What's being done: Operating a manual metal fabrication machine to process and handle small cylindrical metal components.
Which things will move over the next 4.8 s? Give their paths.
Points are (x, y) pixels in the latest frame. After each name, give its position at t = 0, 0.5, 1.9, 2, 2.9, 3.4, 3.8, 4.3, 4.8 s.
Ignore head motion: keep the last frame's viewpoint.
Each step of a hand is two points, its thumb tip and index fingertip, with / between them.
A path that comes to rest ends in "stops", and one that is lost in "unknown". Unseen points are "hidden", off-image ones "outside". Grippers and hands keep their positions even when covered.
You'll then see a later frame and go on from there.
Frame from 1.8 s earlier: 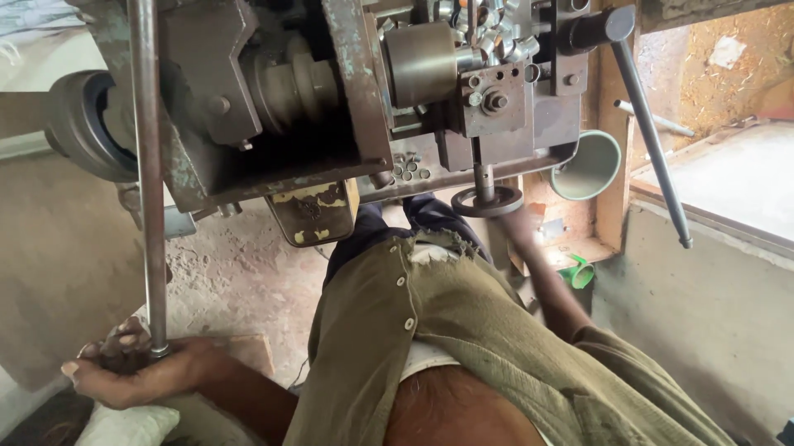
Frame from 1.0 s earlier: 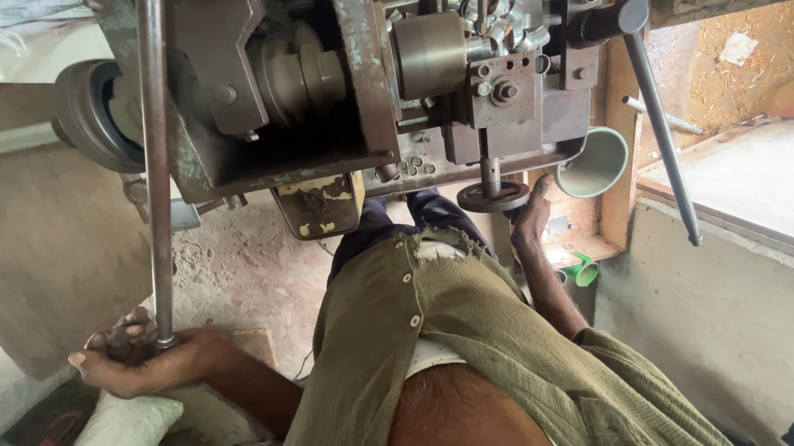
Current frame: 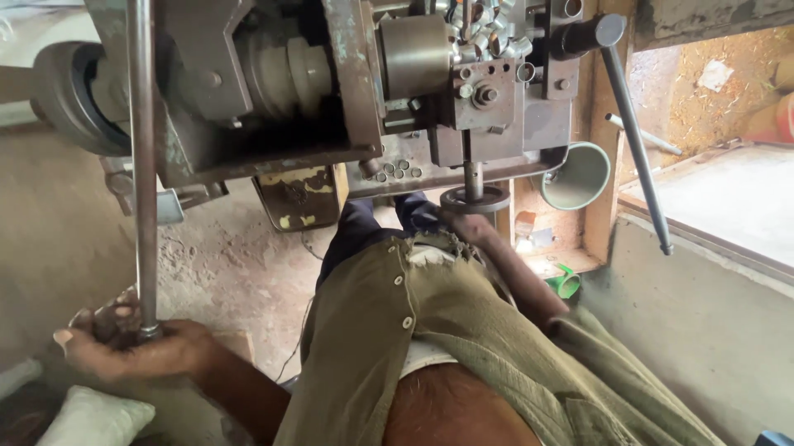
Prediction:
long steel lever with knob: (144, 167) (205, 189) (262, 208) (263, 209) (264, 200) (263, 196) (262, 198) (260, 201) (257, 208)
small metal ring: (496, 129) (496, 129) (496, 129) (496, 129) (489, 154) stops
pile of shiny metal rings: (486, 27) (486, 27) (486, 27) (486, 27) (486, 27) (486, 27) (484, 29) (476, 32) (465, 36)
left hand: (118, 307)/(69, 338) (211, 301)/(197, 291) (302, 283)/(274, 264) (303, 282)/(274, 263) (307, 279)/(277, 261) (306, 280)/(277, 261) (304, 277)/(275, 259) (299, 277)/(272, 260) (295, 279)/(265, 259)
right hand: (451, 213)/(449, 211) (464, 211)/(452, 202) (486, 177)/(516, 137) (481, 174)/(513, 137) (485, 173)/(493, 147) (504, 118)/(561, 31) (513, 68)/outside (512, 60)/(501, 14) (478, 64)/(472, 28)

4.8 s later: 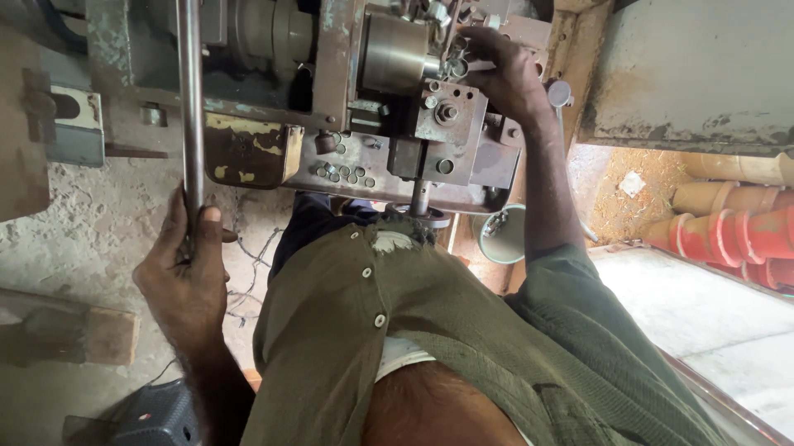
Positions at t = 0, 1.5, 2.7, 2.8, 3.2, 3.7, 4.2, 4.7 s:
long steel lever with knob: (192, 114) (194, 114) (194, 115) (195, 114) (195, 117) (201, 114) (198, 112) (201, 96)
left hand: (214, 211)/(183, 181) (213, 214)/(186, 187) (213, 218)/(186, 190) (213, 218)/(187, 192) (213, 220)/(188, 194) (220, 216)/(195, 188) (218, 219)/(194, 188) (227, 226)/(200, 198)
right hand: (464, 70)/(466, 33) (458, 64)/(456, 46) (454, 43)/(450, 33) (452, 45)/(444, 35) (525, 17)/(515, 8) unknown

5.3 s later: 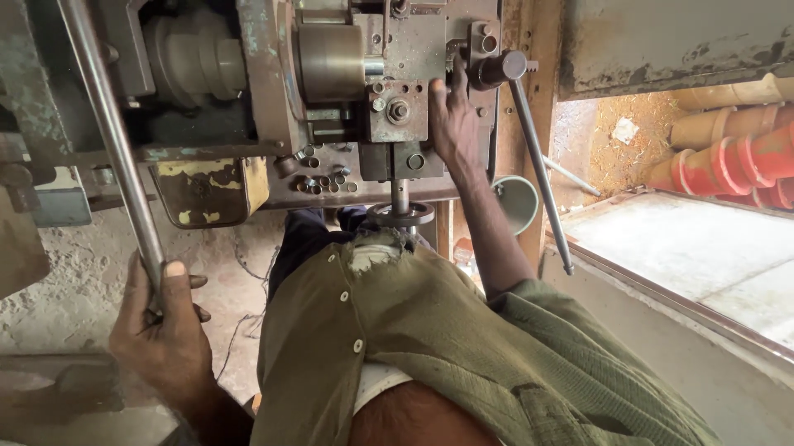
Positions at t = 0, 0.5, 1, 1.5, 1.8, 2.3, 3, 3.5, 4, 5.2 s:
long steel lever with knob: (119, 146) (110, 158) (133, 228) (165, 272) (170, 268) (165, 294) (127, 340) stops
orange plastic handle: hidden hidden hidden hidden hidden hidden (440, 209) (454, 240) (471, 277) (454, 256)
small metal ring: (416, 161) (416, 161) (416, 161) (416, 161) (416, 161) (416, 161) (416, 161) (416, 161) (400, 171) (398, 252)
left hand: (175, 270)/(143, 251) (171, 271)/(154, 257) (178, 298)/(163, 268) (180, 323)/(183, 295) (182, 317)/(183, 277) (181, 347)/(180, 309) (257, 278)/(274, 269) (407, 218)/(396, 193) (396, 190)/(406, 169) (391, 263)/(395, 237)
right hand: (446, 85)/(455, 60) (470, 159)/(478, 178) (441, 202)/(446, 182) (423, 201)/(427, 180) (418, 214)/(427, 189) (428, 163)/(425, 147) (443, 221)/(450, 212) (467, 308)/(474, 307) (472, 282)/(478, 270) (452, 274)/(469, 256)

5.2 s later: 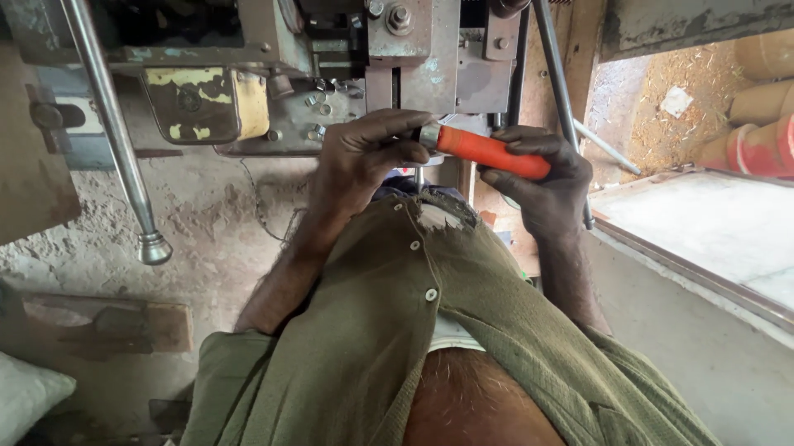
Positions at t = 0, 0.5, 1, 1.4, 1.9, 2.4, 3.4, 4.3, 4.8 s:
orange plastic handle: (493, 151) (484, 144) (486, 142) (442, 163) (415, 171) (471, 143) (467, 161) (444, 182) (478, 166)
small metal ring: (429, 135) (420, 130) (435, 129) (463, 157) (435, 151) (409, 127) (415, 152) (407, 181) hidden
left hand: (420, 148)/(427, 116) (410, 138)/(421, 120) (442, 162)/(439, 112) (468, 191)/(468, 140) (444, 182)/(444, 140) (417, 150)/(412, 109) (413, 158)/(419, 141) (428, 198)/(427, 165) (322, 130)/(332, 138)
right hand: (487, 174)/(511, 150) (482, 169)/(498, 143) (483, 166)/(497, 140) (449, 169)/(436, 152) (421, 188)/(417, 166) (480, 169)/(491, 136) (470, 179)/(474, 152) (438, 192)/(444, 161) (474, 162)/(474, 169)

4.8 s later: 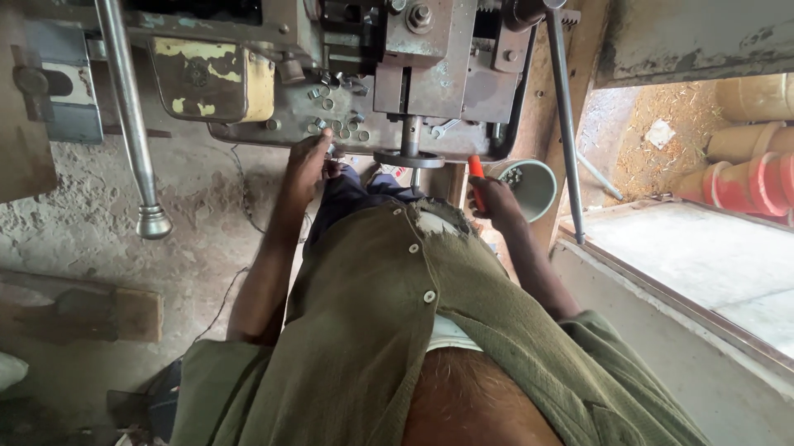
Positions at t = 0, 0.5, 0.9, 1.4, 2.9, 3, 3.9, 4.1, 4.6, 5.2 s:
long steel lever with knob: (128, 109) (128, 109) (128, 109) (128, 109) (128, 109) (128, 109) outside outside outside outside
orange plastic handle: (476, 181) (451, 114) (451, 114) (451, 114) (451, 114) hidden hidden hidden hidden hidden
left hand: (327, 131)/(337, 140) (316, 163)/(311, 158) (301, 177)/(298, 170) (235, 209)/(235, 200) (118, 214)/(100, 211) (94, 184)/(53, 174) outside outside outside outside
right hand: (472, 177)/(472, 184) (470, 217)/(471, 208) (490, 217)/(478, 213) outside outside (494, 50)/(502, 29) (395, 188)/(415, 179) (393, 173)/(397, 174) (379, 163)/(379, 158) (364, 160)/(375, 171)

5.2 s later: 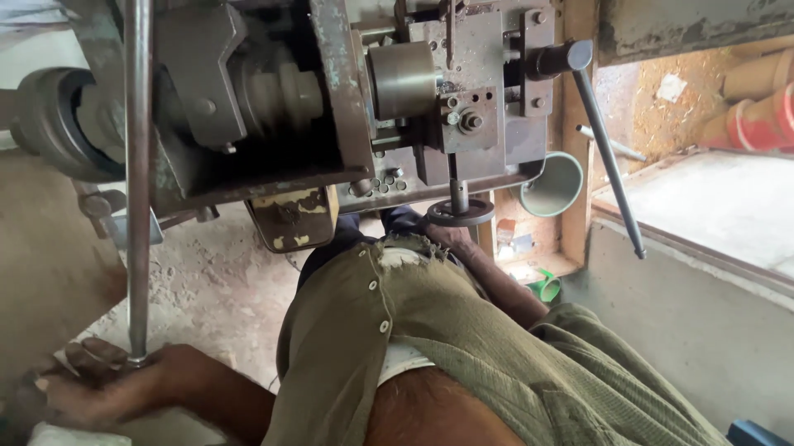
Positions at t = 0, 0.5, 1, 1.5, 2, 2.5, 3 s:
long steel lever with knob: (138, 180) (166, 178) (172, 180) (123, 179) (113, 185) stops
left hand: (99, 387)/(49, 396) (173, 349)/(133, 352) (181, 354)/(155, 342) (78, 355)/(20, 398) (63, 377)/(22, 386) (59, 381)/(14, 385) (25, 409)/(1, 374)
right hand: (419, 221)/(429, 227) (415, 222)/(427, 221) (407, 221)/(428, 231) (415, 223)/(428, 223) (415, 233)/(416, 234) (437, 238)/(429, 237) (435, 238)/(430, 233)

